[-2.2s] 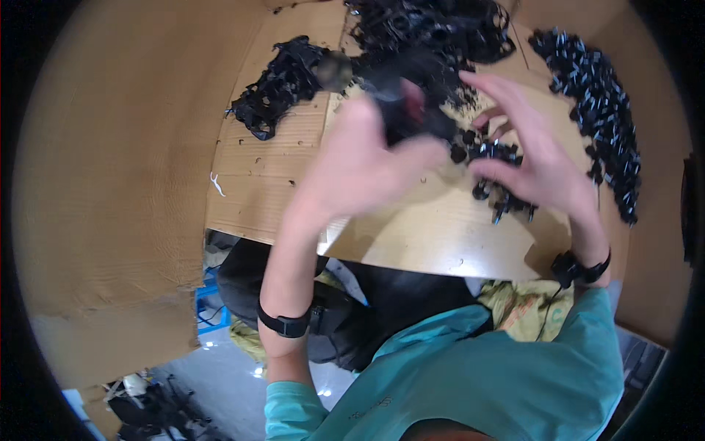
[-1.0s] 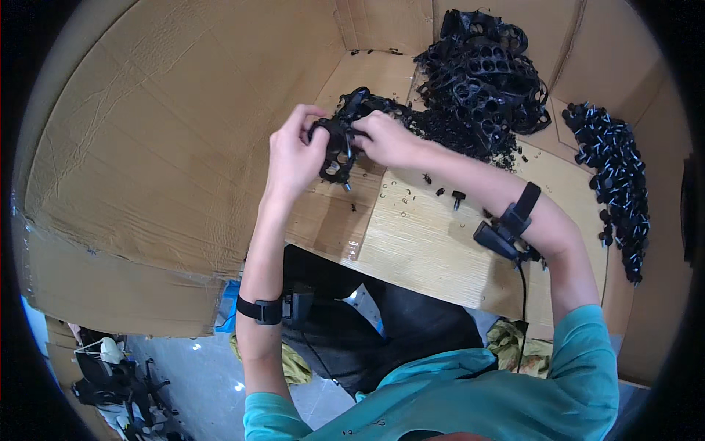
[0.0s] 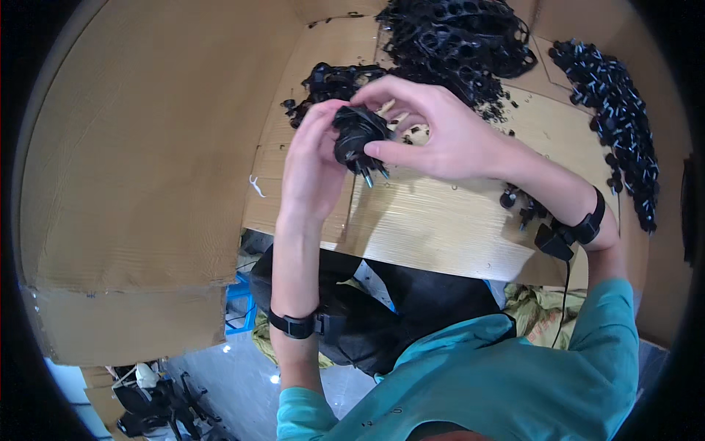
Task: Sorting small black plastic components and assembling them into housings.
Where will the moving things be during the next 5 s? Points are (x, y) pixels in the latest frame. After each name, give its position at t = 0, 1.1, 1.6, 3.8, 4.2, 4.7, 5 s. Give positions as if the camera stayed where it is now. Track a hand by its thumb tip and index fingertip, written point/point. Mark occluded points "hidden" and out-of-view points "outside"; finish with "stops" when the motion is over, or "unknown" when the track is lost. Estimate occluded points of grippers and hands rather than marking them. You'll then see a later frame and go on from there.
black perforated rubber sheet with knobs: (359, 138) (444, 178) (426, 181) (403, 186) (415, 175) (420, 180) (409, 177)
black knob with threaded stud: hidden (462, 146) (489, 138) (489, 138) (489, 138) hidden hidden
black knob with threaded stud: hidden hidden hidden hidden (446, 192) (466, 184) (495, 153)
left hand: (328, 111)/(345, 100) (442, 150)/(448, 154) (397, 136)/(411, 149) (386, 167)/(403, 175) (394, 162)/(410, 167) (454, 172)/(454, 173) (382, 165)/(393, 163)
right hand: (374, 136)/(362, 99) (456, 152)/(448, 138) (496, 149)/(497, 128) (510, 149)/(506, 168) (478, 182)/(490, 183) (473, 194)/(486, 193) (501, 159)/(505, 180)

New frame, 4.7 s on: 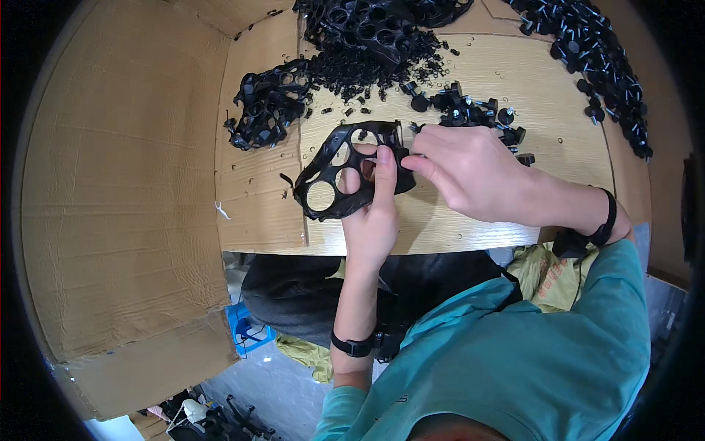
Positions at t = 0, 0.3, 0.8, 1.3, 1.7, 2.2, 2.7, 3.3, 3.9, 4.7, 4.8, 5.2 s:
black perforated rubber sheet with knobs: (350, 170) (339, 169) (336, 169) (344, 179) (335, 175) (345, 167) (370, 166) (414, 173) (424, 146) (430, 100) (429, 94) (420, 89)
black knob with threaded stud: (403, 159) (419, 119) hidden hidden hidden hidden hidden hidden hidden hidden hidden hidden
black knob with threaded stud: hidden hidden hidden hidden (401, 186) (399, 181) (408, 180) (442, 167) (448, 146) (443, 105) (444, 101) (467, 98)
left hand: (384, 151)/(388, 151) (307, 166)/(319, 161) (322, 159)/(331, 169) (388, 160)/(363, 161) (305, 189)/(311, 188) (309, 173)/(324, 166) (389, 164)/(399, 184) (381, 149)/(410, 165) (432, 152)/(434, 151) (437, 120)/(435, 135) (432, 115)/(433, 126) (396, 103)/(400, 103)
right hand: (413, 169)/(430, 162) (425, 124)/(442, 146) (406, 185)/(423, 165) (423, 157)/(421, 142) (410, 205)/(384, 167) (413, 181)/(400, 145) (421, 172)/(419, 166) (457, 155)/(449, 158) (469, 158)/(458, 145) (490, 127)/(449, 109) (486, 121)/(446, 100) (482, 100)/(479, 92)

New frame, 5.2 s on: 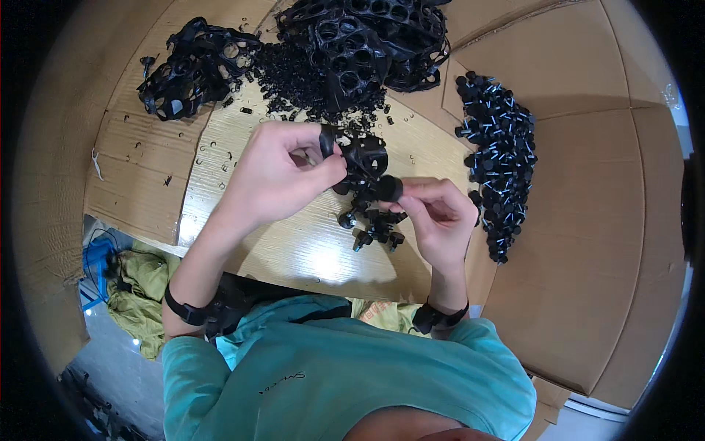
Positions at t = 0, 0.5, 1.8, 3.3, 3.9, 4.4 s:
black knob with threaded stud: (389, 189) (381, 192) (404, 132) (486, 105) (496, 99) (492, 98)
left hand: (326, 157)/(329, 157) outside (385, 155)/(393, 101) (451, 80)/(461, 72) (455, 88)/(481, 62) (454, 73)/(476, 65)
right hand: (400, 196)/(402, 191) (390, 199)/(394, 188) (392, 166)/(408, 115) (466, 122)/(496, 95) (476, 114)/(512, 90) (472, 112)/(505, 90)

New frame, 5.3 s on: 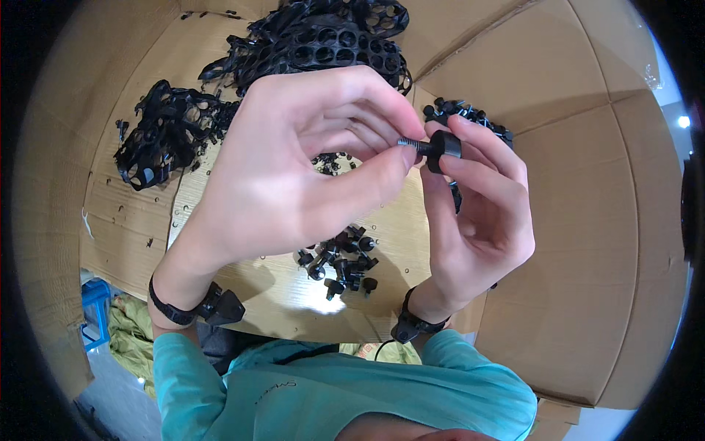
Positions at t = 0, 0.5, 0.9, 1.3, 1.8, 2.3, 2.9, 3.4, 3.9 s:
black knob with threaded stud: (438, 151) (444, 162) (443, 165) (436, 165) (440, 169) (436, 173) (435, 171) (438, 168) (430, 166)
left hand: (405, 165)/(412, 129) (407, 175)/(418, 130) (399, 175)/(404, 142) (398, 178)/(402, 137) (404, 182)/(402, 143) (393, 182)/(392, 155) (401, 185)/(395, 145) (382, 154)/(403, 135) (385, 167)/(397, 147)
right hand: (421, 172)/(449, 158) (424, 176)/(463, 137) (420, 186)/(459, 158) (411, 178)/(453, 156) (412, 182)/(457, 159) (411, 187)/(449, 167) (409, 184)/(449, 163) (415, 192)/(449, 167) (406, 187)/(441, 164)

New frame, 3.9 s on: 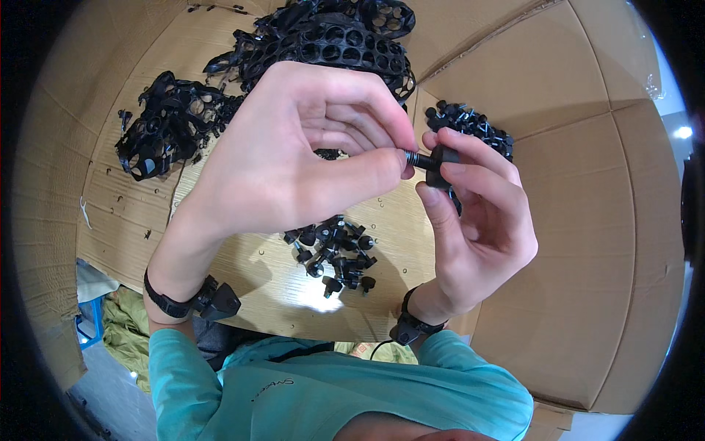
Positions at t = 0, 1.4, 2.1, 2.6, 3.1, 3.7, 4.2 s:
black knob with threaded stud: (436, 164) (435, 170) (452, 151) (438, 161) (447, 171) (435, 163) (425, 166)
left hand: (393, 164)/(405, 145) (392, 153)/(411, 129) (401, 148)/(411, 132) (405, 130)/(404, 107) (386, 96)/(380, 80) (387, 159)/(404, 136) (388, 169)/(398, 146)
right hand: (411, 185)/(447, 163) (422, 188)/(456, 157) (424, 171)/(463, 141) (417, 186)/(449, 148) (426, 194)/(466, 154) (414, 185)/(441, 163) (404, 188)/(430, 167)

